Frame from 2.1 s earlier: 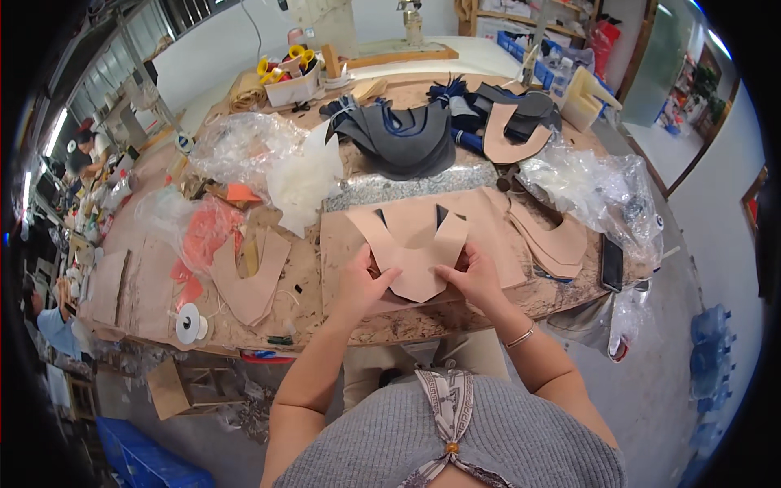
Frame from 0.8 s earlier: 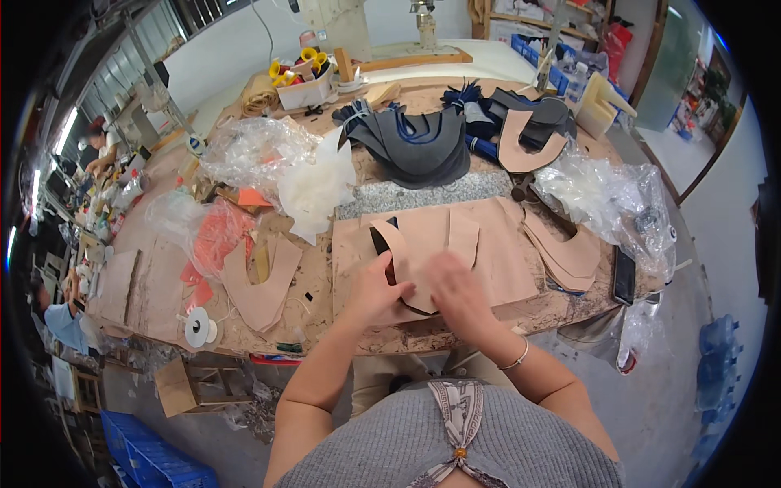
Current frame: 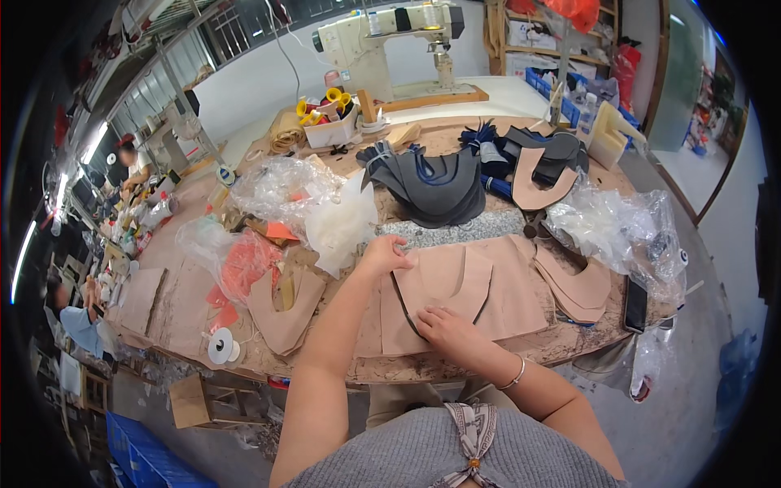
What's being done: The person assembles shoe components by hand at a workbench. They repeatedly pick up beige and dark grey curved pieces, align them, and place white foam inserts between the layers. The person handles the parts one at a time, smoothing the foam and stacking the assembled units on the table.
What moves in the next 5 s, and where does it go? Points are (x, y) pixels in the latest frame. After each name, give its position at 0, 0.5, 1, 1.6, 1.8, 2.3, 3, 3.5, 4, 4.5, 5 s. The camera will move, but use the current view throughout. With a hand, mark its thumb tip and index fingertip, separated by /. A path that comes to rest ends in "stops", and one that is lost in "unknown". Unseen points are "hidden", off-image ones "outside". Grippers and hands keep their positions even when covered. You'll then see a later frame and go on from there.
beige U-shaped piece: (442, 305) (445, 308) (440, 312) (447, 314) (447, 313) (441, 314) (433, 311) (433, 316) (444, 295) (524, 189) (536, 187)
left hand: (409, 266)/(402, 244) (444, 271)/(421, 238) (491, 357)/(470, 308) (501, 350)/(478, 312) (506, 345)/(480, 305) (496, 358)/(470, 307) (485, 358)/(457, 311) (443, 289)/(420, 256) (439, 264)/(415, 241) (408, 236)/(405, 231) (424, 248)/(418, 239)
right hand: (432, 335)/(423, 322) (438, 338)/(425, 319) (483, 265)/(482, 247) (482, 259)/(485, 240) (481, 259)/(484, 242) (483, 284)/(479, 267) (474, 282)/(468, 260) (450, 341)/(447, 312) (428, 355)/(430, 307) (536, 205)/(527, 187) (450, 221)/(446, 194)

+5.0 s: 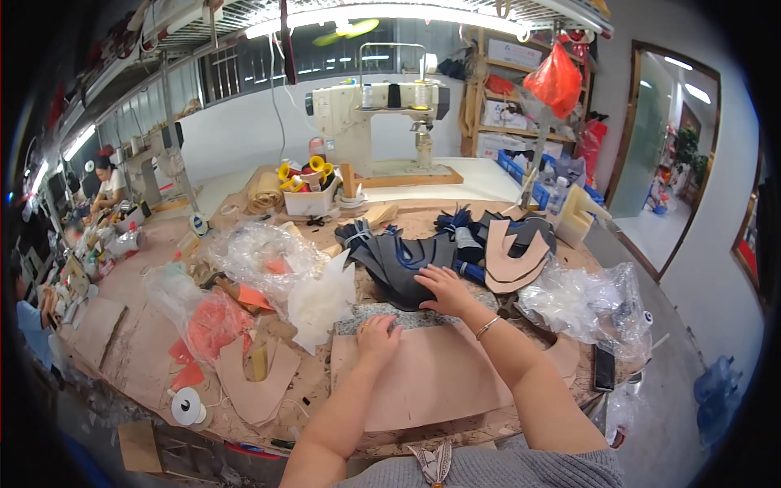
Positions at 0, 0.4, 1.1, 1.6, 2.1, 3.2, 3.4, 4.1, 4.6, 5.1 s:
dark grey U-shaped piece: (409, 277) (415, 274) (428, 375) stops
white foam insert: hidden hidden hidden (330, 302) (352, 295) (420, 373) (420, 382) (411, 373) (412, 371) (416, 377)
bunch of white foam inserts: (321, 303) (321, 303) (328, 288) (328, 284) (321, 295) (305, 302) stops
left hand: (400, 328)/(393, 318) (403, 323)/(399, 316) (311, 310)/(303, 312) (324, 314)/(317, 313) (296, 312)/(288, 313) (425, 386)/(416, 367) (418, 389)/(419, 372) (424, 386)/(404, 357) (406, 371)/(395, 355) (410, 379)/(396, 361)
right hand: (426, 302)/(423, 277) (436, 267)/(433, 259) (337, 322)/(338, 316) (331, 316)/(332, 312) (377, 292)/(376, 289) (441, 399)/(443, 394) (438, 391)/(443, 388) (429, 376)/(435, 360) stops

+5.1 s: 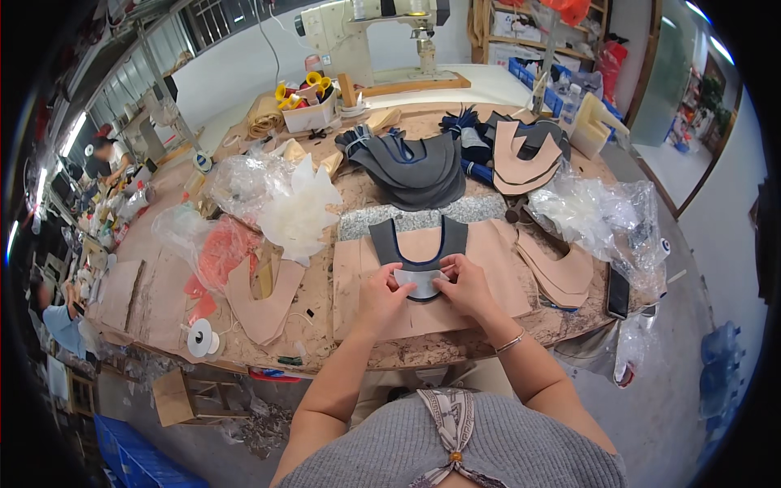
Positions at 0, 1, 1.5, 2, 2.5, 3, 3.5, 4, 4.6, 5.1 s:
white foam insert: (421, 283) (426, 278) (424, 276) (423, 277) (422, 276) (429, 294) (423, 300) stops
beige U-shaped piece: hidden (578, 276) (578, 276) (578, 276) (578, 276) (578, 276) (578, 276) (555, 270) stops
left hand: (414, 286)/(400, 266) (448, 320)/(431, 282) (442, 317)/(429, 280) (448, 321)/(433, 282) (447, 321)/(436, 283) (438, 341)/(436, 304) (434, 344)/(425, 298) (445, 339)/(415, 293) (432, 338)/(429, 313) (450, 337)/(446, 312)
right hand: (436, 281)/(443, 264) (447, 267)/(452, 264) (353, 422)/(318, 439) outside outside (413, 352)/(405, 312) (423, 323)/(435, 285) (539, 274)/(547, 263) (547, 266)/(547, 264) (550, 258)/(551, 259)

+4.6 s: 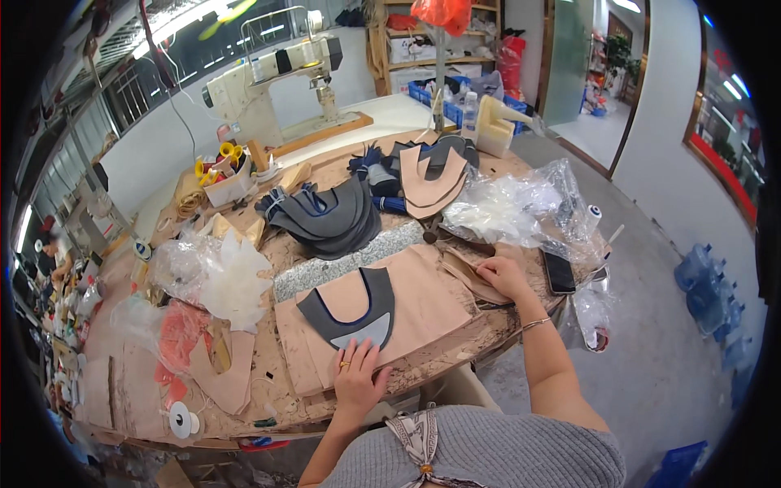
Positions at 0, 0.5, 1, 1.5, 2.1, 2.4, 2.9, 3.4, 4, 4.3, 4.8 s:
beige U-shaped piece: (486, 281) (486, 278) (477, 264) (524, 160) (362, 348) (336, 332) (345, 336) (345, 337) stops
left hand: (388, 370)/(376, 348) (401, 365)/(389, 343) (498, 310)/(486, 290) (509, 313)/(497, 272) (373, 335)/(372, 320) (342, 320)/(329, 313) (348, 335)/(327, 319) (342, 325)/(320, 303) (318, 301)/(306, 277) (320, 299)/(303, 272) (359, 298)/(325, 280)
right hand: (480, 271)/(480, 269) (481, 263)/(483, 264) (495, 244)/(498, 243) (550, 180)/(551, 179) (411, 310)/(405, 318) (374, 305)/(377, 295) (378, 325)/(384, 307) (381, 330)/(388, 308) (378, 330)/(387, 309) (379, 329)/(389, 313) (380, 328)/(392, 314)

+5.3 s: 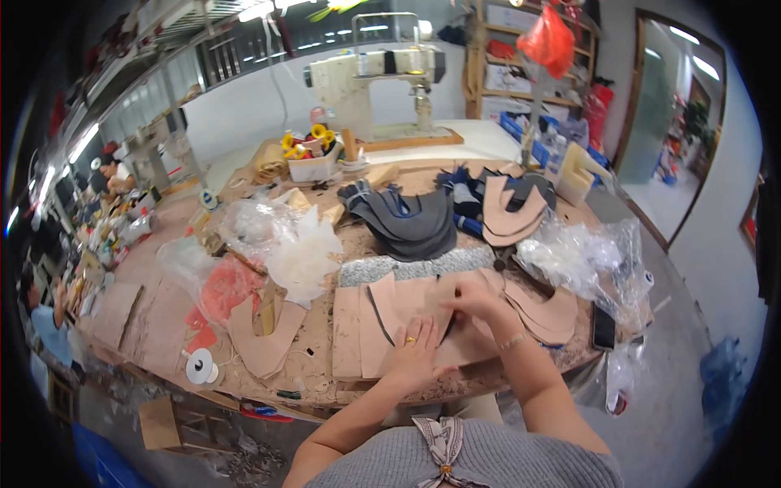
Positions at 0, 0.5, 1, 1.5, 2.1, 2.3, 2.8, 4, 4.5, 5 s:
bunch of white foam inserts: (304, 256) (304, 256) (304, 256) (304, 256) (304, 256) (304, 256) (304, 256) (304, 256) (326, 251) (323, 252)
clear plastic bag: (257, 228) (257, 228) (257, 228) (257, 228) (257, 228) (257, 228) (257, 228) (257, 228) (294, 205) (278, 221)
beige U-shaped piece: (412, 316) (411, 322) (412, 322) (413, 320) (423, 323) (413, 323) (450, 303) (508, 223) stops
dark grey U-shaped piece: hidden hidden hidden hidden (406, 226) (406, 226) (406, 226) (419, 321) (408, 307) (408, 307)
left hand: (452, 366)/(433, 324) (460, 364)/(439, 328) (461, 360)/(443, 315) (457, 370)/(435, 325) (421, 311)/(391, 283) (410, 273)/(380, 256) (361, 260)/(360, 257) (315, 256)/(304, 253) (319, 265)/(318, 259) (318, 262)/(315, 262)
right hand: (442, 303)/(446, 301) (445, 289)/(453, 287) (449, 287)/(457, 278) (426, 288)/(436, 261) (409, 367)/(409, 336) (407, 368)/(408, 335) (476, 293)/(466, 282) (430, 296)/(427, 291) (327, 257)/(332, 247) (332, 267)/(329, 263)

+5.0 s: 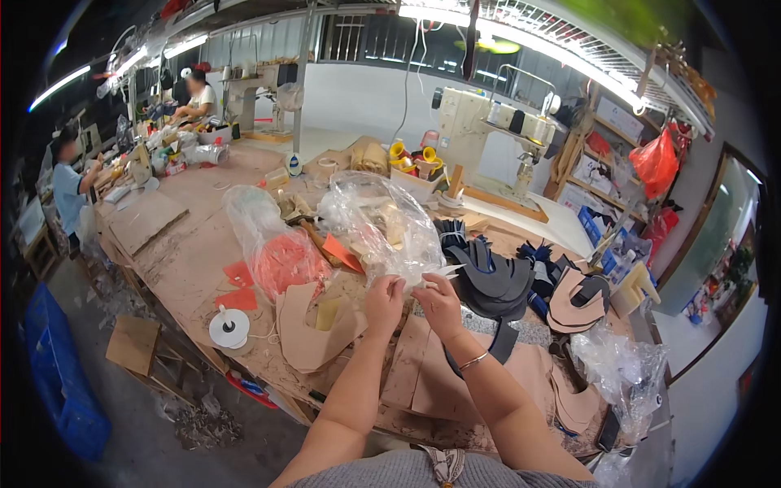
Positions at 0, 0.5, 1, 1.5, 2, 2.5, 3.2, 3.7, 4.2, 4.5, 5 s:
bunch of white foam inserts: (417, 276) (421, 279) (420, 287) (406, 298) (389, 283) (385, 292) stops
clear plastic bag: (384, 226) (399, 224) (410, 229) (370, 233) stops
white foam insert: hidden hidden hidden (420, 321) (451, 350) (471, 391) (469, 365) (469, 365) (478, 366) (473, 368) (477, 395)
left hand: (404, 282)/(399, 280) (409, 284)/(405, 278) (406, 288)/(404, 283) (376, 276)/(372, 274) (354, 273)/(348, 269) (453, 357)/(459, 341) (453, 355)/(450, 341) (446, 356)/(448, 345) (472, 399)/(470, 361) (469, 404)/(468, 361) (473, 430)/(467, 392)
right hand: (418, 294)/(418, 288) (420, 291)/(425, 284) (413, 302)/(421, 292) (423, 330)/(424, 319) (464, 356)/(460, 348) (482, 397)/(469, 389) (486, 366)/(494, 356) (487, 365)/(494, 356) (498, 365)/(503, 359) (465, 385)/(476, 362) (548, 389)/(556, 384)

